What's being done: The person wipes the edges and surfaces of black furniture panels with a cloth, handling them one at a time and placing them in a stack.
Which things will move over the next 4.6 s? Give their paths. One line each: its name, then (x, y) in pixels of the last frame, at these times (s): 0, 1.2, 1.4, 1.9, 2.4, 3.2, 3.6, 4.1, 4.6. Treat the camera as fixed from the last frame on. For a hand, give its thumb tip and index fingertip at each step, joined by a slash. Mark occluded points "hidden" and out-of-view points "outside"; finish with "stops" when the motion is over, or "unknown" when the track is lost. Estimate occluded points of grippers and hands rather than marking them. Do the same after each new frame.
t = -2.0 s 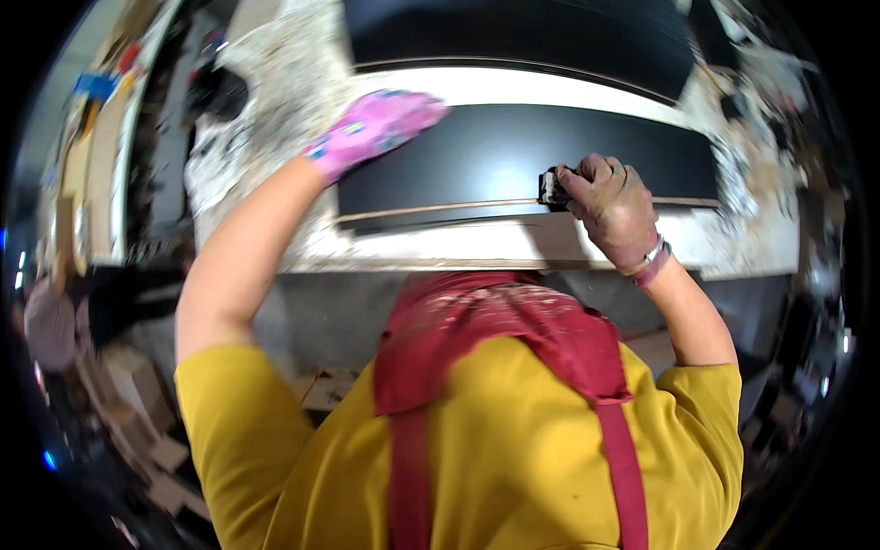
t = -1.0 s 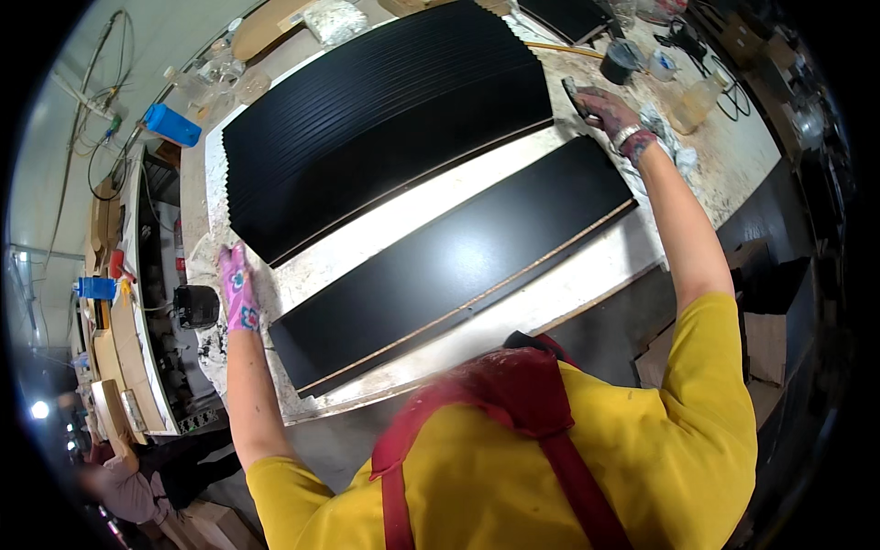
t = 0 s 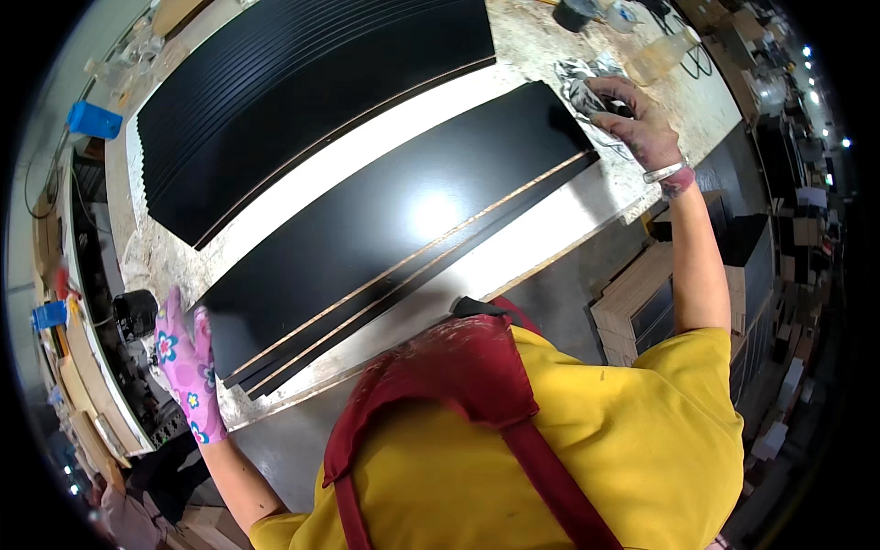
small folded stained cloth: (588, 99) (286, 317) (221, 359) (335, 291) (625, 133) (438, 1) (472, 14) (566, 25) (611, 135)
long black grooved panel: (330, 103) (330, 103) (330, 103) (330, 103) (330, 103) (330, 103) (322, 107) (324, 143) (415, 203)
left hand: (202, 314)/(176, 290) (245, 269)/(239, 260) (247, 265)/(244, 254) (243, 271)/(245, 261) (217, 278)/(223, 268) (159, 214)/(160, 206) (167, 218)/(156, 219) (130, 276)/(128, 273) (254, 266)/(238, 218)
right hand: (597, 122)/(587, 90) (304, 313)/(282, 306) (231, 357)/(227, 342) (357, 285)/(339, 274) (627, 130)/(622, 123) (438, 12)/(444, 9) (488, 20)/(481, 14) (599, 38)/(579, 27) (621, 150)/(611, 115)

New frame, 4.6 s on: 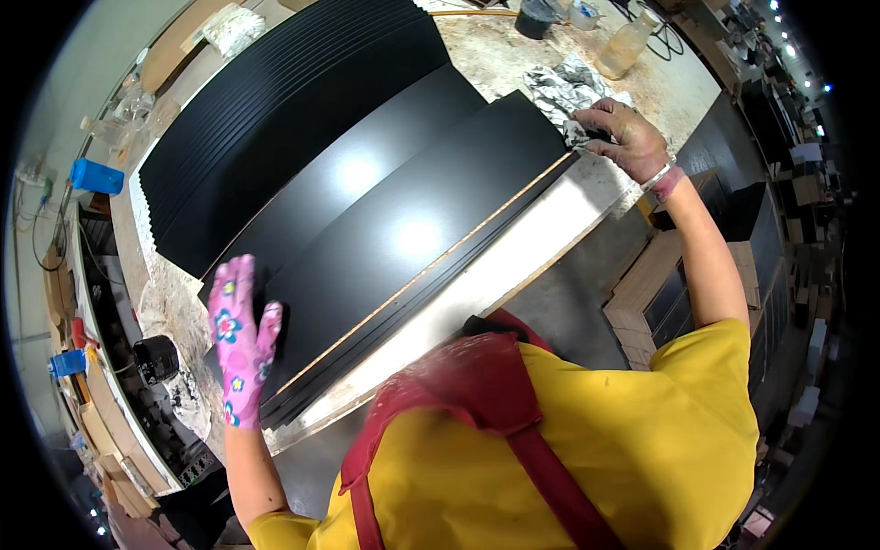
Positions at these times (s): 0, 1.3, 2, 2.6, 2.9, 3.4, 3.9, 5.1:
small folded stained cloth: (580, 133) (264, 408) (247, 403) (340, 331) (495, 203) (595, 67) (461, 78) (572, 132)
long black grooved panel: (406, 231) (371, 257) (371, 257) (371, 257) (371, 257) (371, 257) (371, 257) hidden
long black grooved panel: (344, 168) (344, 168) (344, 168) (344, 168) (344, 168) (344, 168) (338, 203) (384, 232)
left hand: (263, 306)/(243, 263) (250, 305)/(247, 292) (247, 306)/(248, 295) (242, 311)/(242, 304) (238, 315)/(237, 307) (205, 298)/(205, 285) (199, 284)/(208, 285) (228, 316)/(226, 301)
right hand: (593, 146)/(577, 114) (280, 402)/(266, 398) (265, 398)/(243, 394) (363, 325)/(327, 323) (520, 193)/(485, 189) (587, 74)/(585, 62) (469, 79)/(465, 82) (586, 150)/(568, 122)

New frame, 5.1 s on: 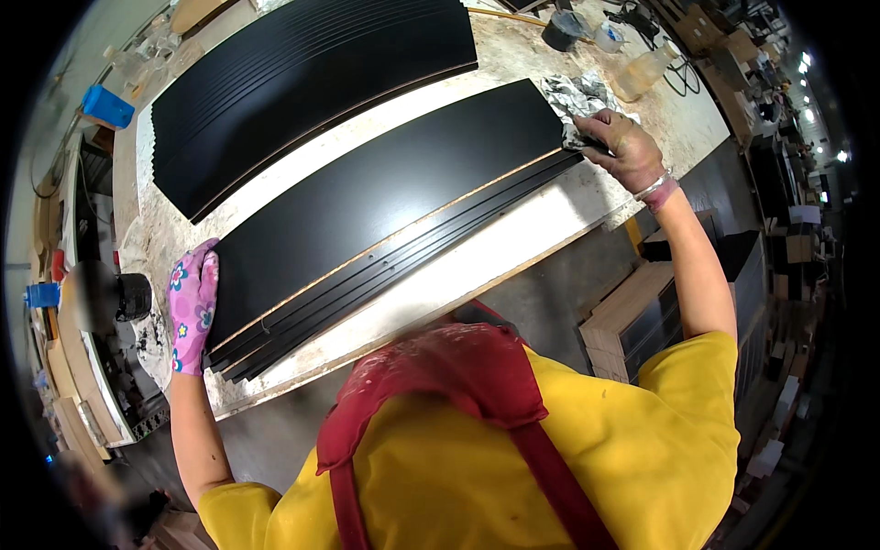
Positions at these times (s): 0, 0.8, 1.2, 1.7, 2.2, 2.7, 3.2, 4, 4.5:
small folded stained cloth: (577, 133) (312, 268) (201, 345) (253, 309) (439, 193) (605, 133) (575, 119) (579, 227) (633, 207)
long black grooved panel: (378, 206) (380, 188) stops
left hand: (211, 257)/(212, 243) (208, 261)/(209, 265) (217, 247)/(217, 251) (195, 261)/(209, 247) (294, 212)/(292, 179) (275, 214)/(274, 184) (322, 192)/(343, 157) (168, 178)/(169, 173) (174, 184)/(165, 185)
right hand: (589, 152)/(576, 123) (331, 256)/(320, 247) (202, 337)/(202, 323) (269, 302)/(257, 293) (464, 197)/(449, 185) (601, 141)/(603, 125) (587, 128)/(583, 117) (585, 227)/(577, 217) (639, 212)/(629, 198)

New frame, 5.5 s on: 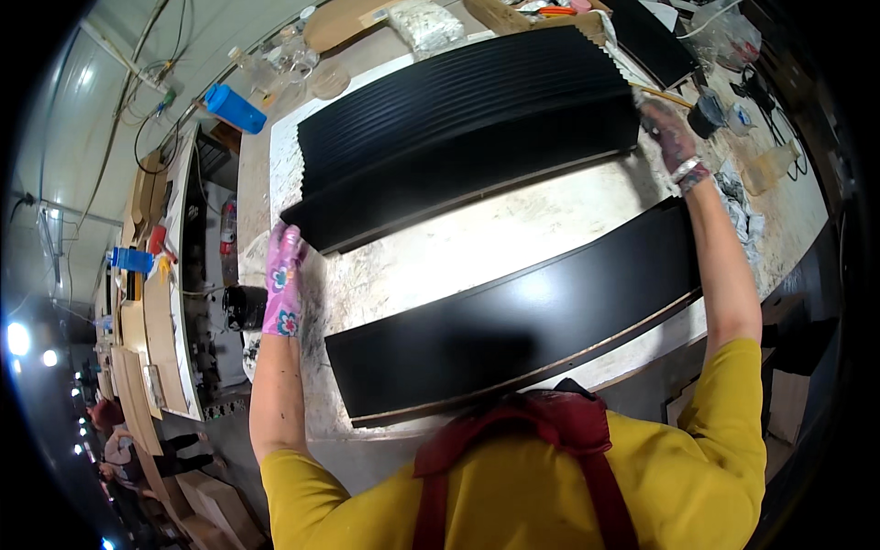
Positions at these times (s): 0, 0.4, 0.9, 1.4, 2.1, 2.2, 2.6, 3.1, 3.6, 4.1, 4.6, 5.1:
small folded stained cloth: (641, 103) (759, 150) (758, 240) (670, 281) (665, 286) (636, 304) (668, 268) (654, 289) (601, 312) (332, 381) (365, 385) (715, 255)
long black grooved panel: (467, 162) (504, 253) (544, 282) (518, 280) stops
left hand: (290, 225)/(287, 217) (231, 303)/(243, 300) (404, 292)/(402, 247) (463, 291)/(462, 257) (378, 297)/(373, 289) (386, 294)/(377, 288) (381, 289)/(373, 287) (377, 289)/(369, 289) (386, 287)/(370, 292) (387, 287)/(387, 282) (390, 298)/(390, 282) (368, 292)/(363, 288)
right hand: (661, 110)/(648, 99) (782, 170)/(763, 149) (752, 257)/(754, 224) (693, 277)/(689, 265) (681, 288)/(672, 274) (660, 291)/(652, 283) (678, 265)/(675, 243) (673, 300)/(659, 274) (630, 317)/(611, 300) (349, 386)/(349, 375) (388, 386)/(378, 375) (728, 255)/(722, 248)

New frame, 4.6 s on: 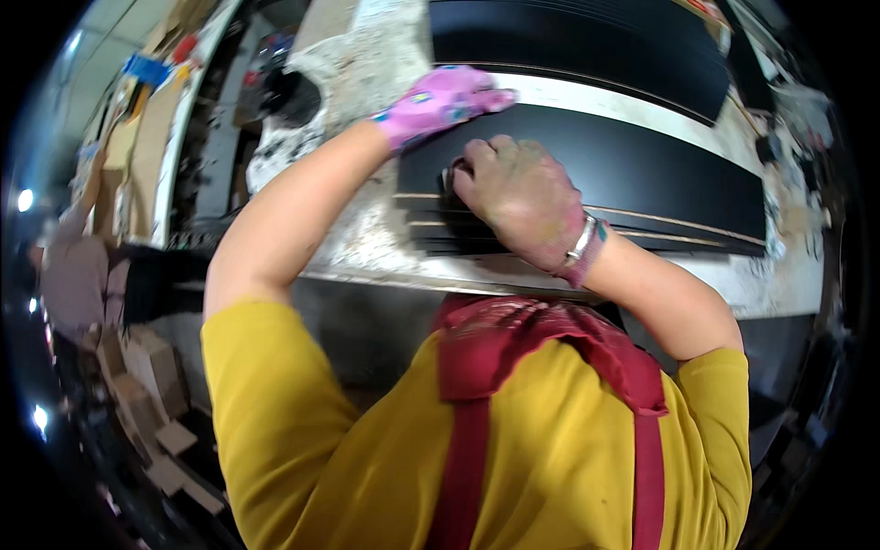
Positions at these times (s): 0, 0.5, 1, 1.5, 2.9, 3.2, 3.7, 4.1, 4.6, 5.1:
small folded stained cloth: (451, 181) (756, 231) (771, 131) (716, 87) (756, 233) (757, 234) (730, 222) (575, 182) (361, 168) (662, 204)
long black grooved panel: (584, 48) (584, 48) (584, 48) (568, 64) (587, 172) (581, 165) stops
left hand: (503, 108)/(496, 101) (468, 102)/(455, 102) (482, 77)/(478, 53) (419, 23)/(392, 26) (554, 114)/(554, 98) (559, 114)/(553, 100) (458, 97)/(445, 94) (487, 96)/(460, 92) (500, 97)/(472, 100) (461, 96)/(454, 93)
right hand: (482, 190)/(473, 173) (765, 238)/(763, 229) (770, 144)/(766, 135) (721, 89)/(714, 84) (759, 247)/(765, 228) (757, 246)/(761, 227) (736, 238)/(738, 210) (600, 195)/(591, 171) (373, 169)/(384, 152) (686, 218)/(679, 192)

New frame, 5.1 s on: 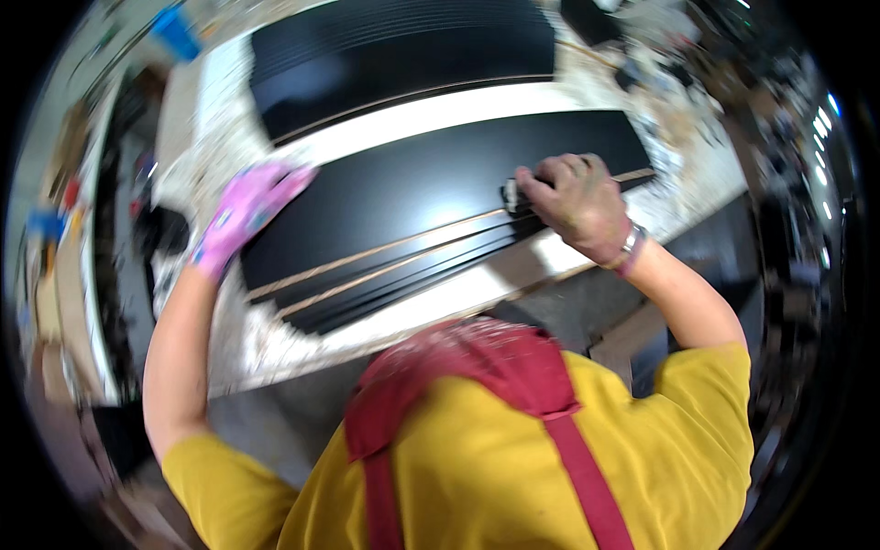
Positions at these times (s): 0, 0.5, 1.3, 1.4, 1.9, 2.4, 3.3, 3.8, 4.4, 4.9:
small folded stained cloth: (516, 195) (651, 111) (625, 114) (624, 130) (657, 138) (653, 137) (570, 43) (589, 34) (655, 111) (649, 152)
long black grooved panel: (406, 71) (406, 71) (406, 71) (406, 71) (406, 71) (406, 71) (411, 82) (398, 74) (478, 178) (468, 175)
left hand: (290, 179)/(288, 176) (284, 179)/(271, 185) (245, 195)/(230, 218) (249, 194)/(235, 215) (247, 202)/(241, 212) (239, 223)/(251, 228) (247, 100)/(236, 108) (212, 102)/(201, 106) (264, 199)/(250, 157) (430, 150)/(426, 122)
right hand: (548, 196)/(529, 175) (649, 120)/(650, 114) (630, 124)/(627, 120) (633, 142)/(629, 136) (680, 154)/(662, 139) (667, 142)/(652, 135) (577, 43)/(567, 43) (600, 37)/(593, 33) (663, 127)/(658, 107) (656, 160)/(652, 142)

